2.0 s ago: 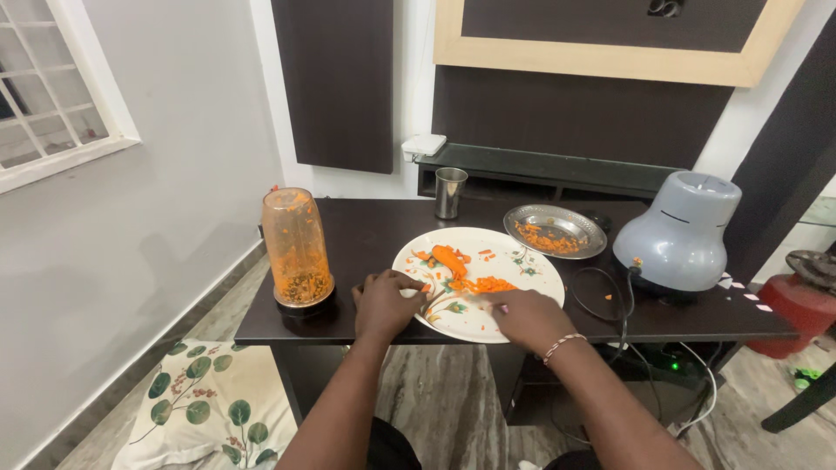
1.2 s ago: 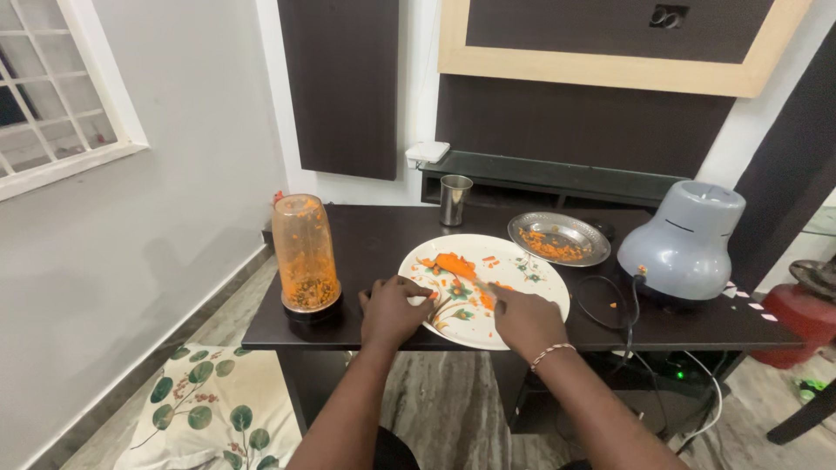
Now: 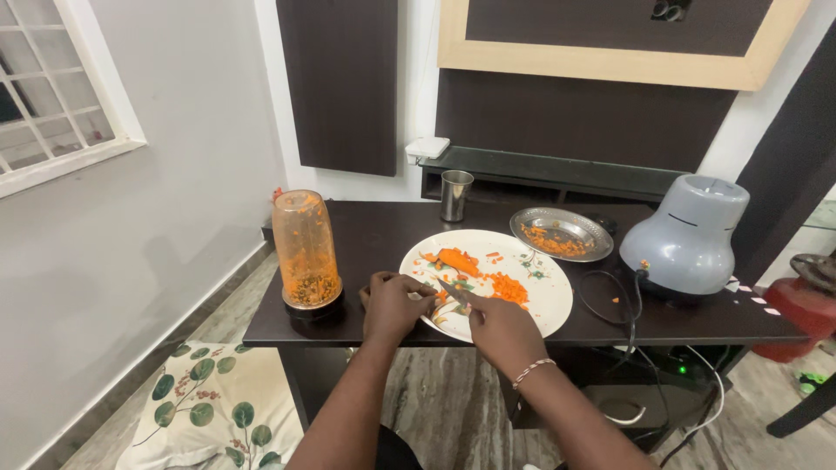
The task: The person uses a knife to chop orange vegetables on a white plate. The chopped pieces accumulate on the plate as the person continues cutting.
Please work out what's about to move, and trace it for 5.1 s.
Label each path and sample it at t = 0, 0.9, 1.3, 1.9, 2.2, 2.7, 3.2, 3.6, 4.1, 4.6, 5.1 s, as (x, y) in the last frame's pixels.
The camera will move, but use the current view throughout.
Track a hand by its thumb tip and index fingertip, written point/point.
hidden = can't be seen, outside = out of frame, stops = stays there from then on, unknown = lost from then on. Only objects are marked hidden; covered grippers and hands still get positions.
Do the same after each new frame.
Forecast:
right hand: (473, 311)/(466, 300) (467, 323)/(465, 321) (476, 318)/(474, 312) (475, 317)/(472, 310) (477, 317)/(472, 308) (470, 317)/(459, 304) (473, 318)/(462, 308) (471, 320)/(458, 305) (466, 313)/(458, 300) (464, 321)/(449, 306) (464, 316)/(458, 305)

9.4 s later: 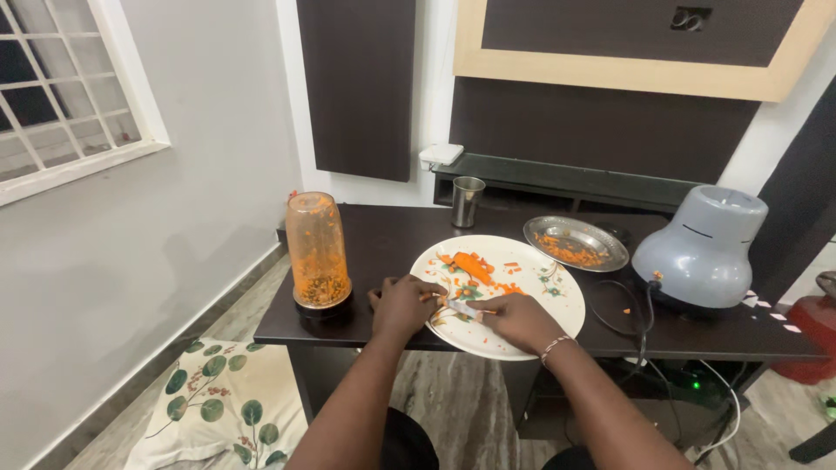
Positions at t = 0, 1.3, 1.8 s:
small knife with pink handle: (477, 312) (495, 296) (488, 301)
right hand: (480, 318)/(468, 304) (507, 307)/(501, 297) (497, 311)/(492, 301)

